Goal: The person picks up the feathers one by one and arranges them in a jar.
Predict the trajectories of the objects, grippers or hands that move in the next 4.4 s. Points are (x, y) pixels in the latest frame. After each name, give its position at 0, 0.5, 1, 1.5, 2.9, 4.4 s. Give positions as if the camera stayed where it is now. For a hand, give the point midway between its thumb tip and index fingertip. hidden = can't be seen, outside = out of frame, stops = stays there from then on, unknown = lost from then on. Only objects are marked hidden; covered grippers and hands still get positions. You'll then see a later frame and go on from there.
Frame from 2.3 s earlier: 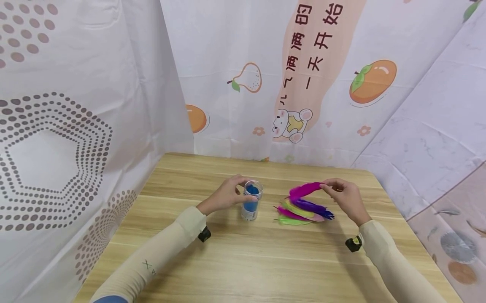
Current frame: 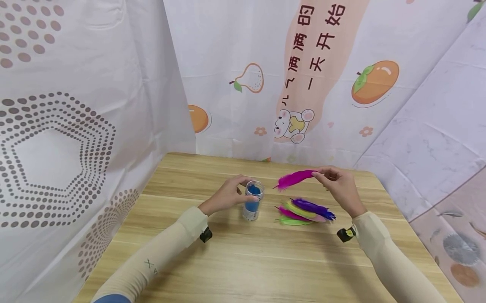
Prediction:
magenta feather: (294, 178) (289, 177) (285, 177) (280, 177) (258, 186) (254, 204)
right hand: (315, 175) (310, 173) (305, 173) (299, 171) (272, 180) (261, 185)

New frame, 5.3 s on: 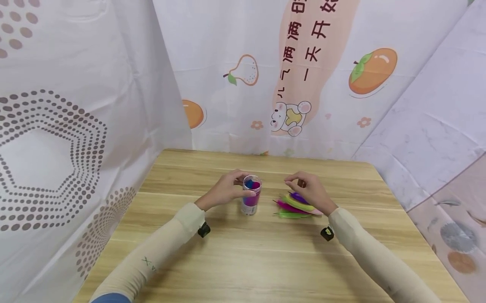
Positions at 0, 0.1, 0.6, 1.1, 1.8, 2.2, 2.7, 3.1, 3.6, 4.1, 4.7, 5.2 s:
purple feather: (298, 197) (298, 197) (298, 197) (298, 197) (298, 197) (309, 200) (308, 199) (308, 200) (311, 199) (309, 192) (306, 191) (305, 190)
right hand: (285, 184) (288, 184) (300, 187) (311, 193) (320, 203) (318, 206) (318, 208) (319, 204) (322, 196) (320, 191) (317, 188) (316, 186)

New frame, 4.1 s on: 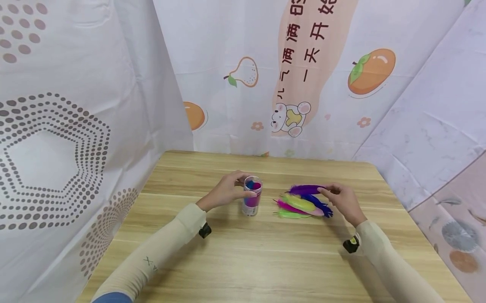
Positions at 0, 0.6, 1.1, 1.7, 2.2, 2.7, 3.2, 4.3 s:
purple feather: (306, 189) (303, 188) (302, 187) (301, 185) (299, 184) (296, 182) (292, 180) (284, 174)
right hand: (320, 191) (318, 187) (316, 186) (315, 184) (314, 181) (312, 179) (308, 177) (302, 171)

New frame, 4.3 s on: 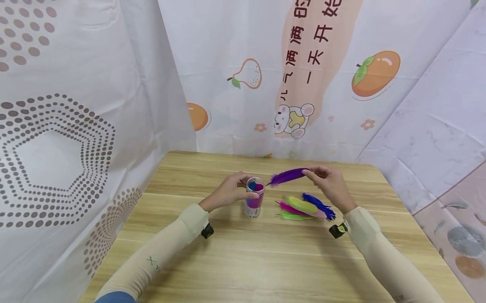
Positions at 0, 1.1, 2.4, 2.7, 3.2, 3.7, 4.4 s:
purple feather: (287, 176) (278, 173) (262, 179) (258, 183) (254, 187) (253, 193) (253, 198)
right hand: (305, 173) (295, 168) (274, 175) (267, 179) (257, 183) (253, 186) (268, 185)

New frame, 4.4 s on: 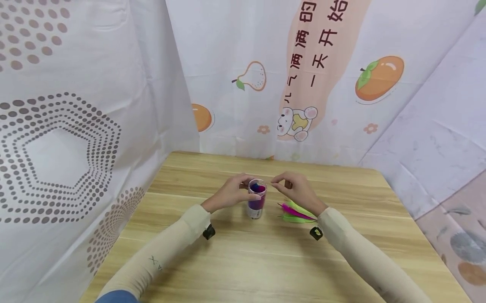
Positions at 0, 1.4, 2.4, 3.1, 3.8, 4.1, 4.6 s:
yellow feather: (300, 209) (300, 209) (306, 207) (307, 206) (311, 204) stops
right hand: (271, 186) (312, 206) (315, 212) (317, 211) (322, 202) stops

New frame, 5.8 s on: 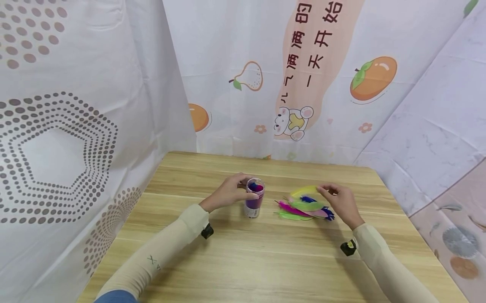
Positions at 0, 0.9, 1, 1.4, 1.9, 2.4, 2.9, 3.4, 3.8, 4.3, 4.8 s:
yellow feather: (304, 191) (301, 187) (300, 187) (298, 185) (295, 182) (292, 179) (289, 177) (285, 174) (283, 173) (272, 176) (265, 180)
right hand: (318, 190) (314, 186) (314, 186) (312, 183) (309, 180) (306, 177) (303, 175) (300, 172) (298, 170) (285, 172) (277, 175)

